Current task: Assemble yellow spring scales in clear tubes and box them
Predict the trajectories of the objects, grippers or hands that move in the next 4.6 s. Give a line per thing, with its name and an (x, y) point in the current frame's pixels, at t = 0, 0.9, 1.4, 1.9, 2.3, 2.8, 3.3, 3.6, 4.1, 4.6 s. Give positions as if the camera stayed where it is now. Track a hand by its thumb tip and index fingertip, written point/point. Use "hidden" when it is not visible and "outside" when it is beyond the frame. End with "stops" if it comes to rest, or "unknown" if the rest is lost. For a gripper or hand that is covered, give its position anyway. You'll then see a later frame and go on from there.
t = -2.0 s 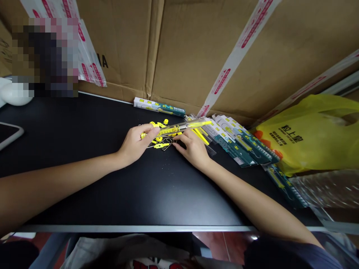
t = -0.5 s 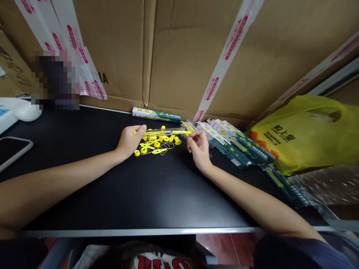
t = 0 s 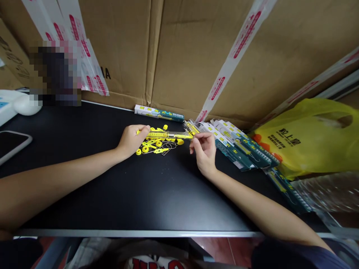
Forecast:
clear tube spring scale with yellow insert: (165, 135) (164, 136) (165, 137) (165, 137) (164, 134) (156, 141) (159, 137) (159, 139) (158, 142) (157, 145)
yellow plastic end sleeve: (181, 142) (181, 142) (181, 142) (181, 142) (181, 142) (185, 140) (189, 137) (189, 138) (185, 142) (182, 146)
left hand: (147, 127)/(138, 137) (148, 128)/(139, 137) (148, 129)/(139, 138) (149, 129)/(146, 141) (141, 129)/(141, 142) (136, 134)/(133, 148) (134, 132)/(132, 146) (136, 133)/(132, 148) (137, 135)/(132, 149) (139, 136)/(134, 150)
right hand: (194, 139)/(197, 139) (192, 141)/(193, 140) (190, 143)/(192, 141) (192, 141)/(195, 136) (186, 145)/(186, 141) (182, 143)/(182, 141) (191, 141)/(190, 136) (192, 141)/(190, 136) (188, 145)/(186, 139) (183, 148)/(183, 143)

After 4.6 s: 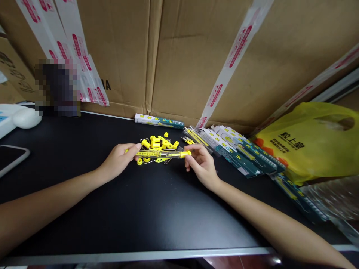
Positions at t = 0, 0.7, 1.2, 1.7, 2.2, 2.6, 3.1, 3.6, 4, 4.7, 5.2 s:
clear tube spring scale with yellow insert: (159, 154) (159, 157) (158, 153) (157, 153) (160, 153) (161, 152) (163, 151) (164, 149) (160, 151) (148, 143) (147, 143)
yellow plastic end sleeve: (186, 154) (184, 158) (184, 155) (182, 155) (185, 155) (186, 152) (187, 152) (188, 152) (185, 159) (173, 151) (171, 151)
round yellow end cap: hidden hidden hidden hidden hidden (134, 150) (136, 150) (138, 146) (134, 143) (122, 135) (121, 136)
left hand: (141, 145)/(136, 159) (145, 151)/(137, 161) (142, 143)/(139, 157) (143, 146)/(139, 158) (144, 149)/(139, 158) (146, 150)/(145, 153) (137, 144)/(146, 145) (138, 144)/(149, 142) (136, 142)/(146, 142) (121, 133)/(132, 134) (121, 133)/(132, 135)
right hand: (186, 155)/(185, 150) (187, 153)/(185, 151) (189, 154)/(183, 151) (182, 160)/(184, 154) (182, 160)/(186, 153) (184, 158)/(190, 151) (185, 156)/(189, 151) (185, 155)/(190, 150) (180, 165)/(186, 156) (193, 146)/(187, 148) (180, 146)/(175, 141)

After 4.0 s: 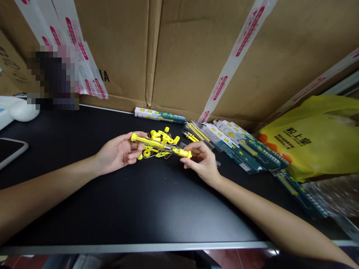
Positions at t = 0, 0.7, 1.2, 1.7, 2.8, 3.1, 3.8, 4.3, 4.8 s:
clear tube spring scale with yellow insert: (160, 146) (148, 137) (147, 137) (148, 138) (150, 142) stops
yellow plastic end sleeve: (186, 154) (173, 145) (172, 146) (173, 146) (175, 152) (175, 153) (175, 154) stops
round yellow end cap: (134, 137) (121, 129) (120, 130) (120, 130) (123, 131) stops
small yellow screw cap: hidden hidden hidden (184, 150) (181, 154) (181, 154) (180, 155) (180, 155) (180, 158)
left hand: (135, 136)/(146, 136) (120, 127)/(131, 128) (120, 127)/(131, 129) (120, 128)/(131, 129) (123, 129)/(135, 132) stops
right hand: (180, 160)/(187, 151) (194, 141)/(188, 143) (181, 141)/(176, 135) (183, 150)/(184, 147) (180, 154)/(180, 160) (180, 155)/(180, 160) (181, 154)/(180, 162) (181, 156)/(180, 162) (181, 158)/(177, 168)

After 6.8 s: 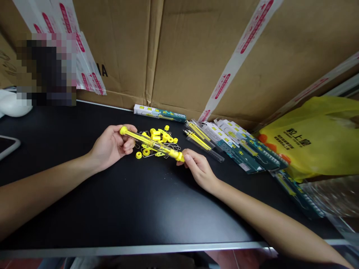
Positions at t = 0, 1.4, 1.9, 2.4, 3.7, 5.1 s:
right hand: (185, 155)/(180, 166) (183, 158)/(182, 161) (185, 156)/(181, 165) (183, 158)/(181, 166) (177, 164)/(181, 155) (183, 160)/(187, 155)

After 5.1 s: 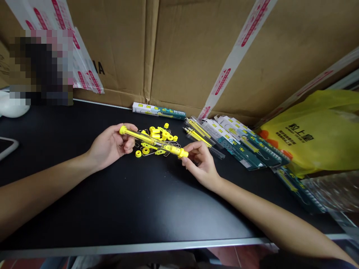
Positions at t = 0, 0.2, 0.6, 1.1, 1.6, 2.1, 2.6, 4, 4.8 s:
clear tube spring scale with yellow insert: (152, 141) (152, 141) (152, 142) (153, 143) (159, 142) (161, 159) (163, 159) (170, 150) (174, 152)
yellow plastic end sleeve: (178, 151) (178, 152) (177, 153) (178, 154) (183, 146) (183, 150) (181, 152) (183, 144) (186, 148)
round yellow end cap: (123, 130) (123, 130) (123, 130) (124, 132) (129, 139) hidden hidden hidden hidden
small yellow screw cap: (185, 154) (186, 155) (185, 156) (185, 156) (190, 147) (190, 147) (188, 149) (191, 139) (195, 143)
left hand: (125, 127)/(135, 130) (125, 128)/(135, 130) (125, 128)/(135, 131) (126, 128)/(136, 132) (131, 134)/(146, 138) (145, 155)/(152, 156) (156, 165)/(163, 156) (173, 155)/(189, 137) (172, 156)/(192, 142)
right hand: (182, 158)/(187, 153) (183, 158)/(187, 154) (181, 159)/(186, 155) (187, 155)/(188, 155) (190, 147)/(189, 144) (189, 147)/(187, 146) (186, 151)/(184, 148) (194, 150)/(191, 138) (201, 145)/(193, 139)

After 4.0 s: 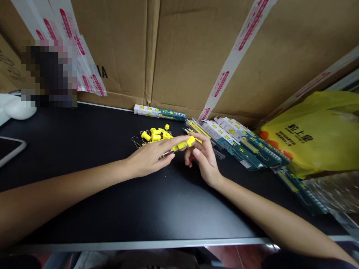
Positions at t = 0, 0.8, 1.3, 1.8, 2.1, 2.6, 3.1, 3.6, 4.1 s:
clear tube spring scale with yellow insert: (171, 150) (175, 152) (175, 152) (175, 154) (174, 154) (175, 153) (174, 153) (177, 159) (176, 157)
yellow plastic end sleeve: (183, 144) (186, 148) (186, 149) (187, 150) (187, 149) (187, 150) (187, 149) (189, 157) (189, 154)
small yellow screw cap: (191, 140) (195, 143) (195, 144) (196, 146) (195, 145) (195, 146) (195, 145) hidden hidden
left hand: (173, 155)/(189, 137) (173, 156)/(192, 142) (173, 158)/(191, 144) (174, 158)/(192, 144) (174, 158)/(193, 143) (174, 158)/(192, 144) (174, 158)/(192, 143) (175, 163)/(192, 152) (175, 162)/(193, 150)
right hand: (194, 150)/(191, 138) (200, 145)/(193, 139) (196, 145)/(192, 141) (197, 145)/(196, 144) (197, 146)/(193, 143) (198, 146)/(194, 143) (199, 144)/(195, 143) (199, 147)/(198, 158) (198, 148)/(196, 158)

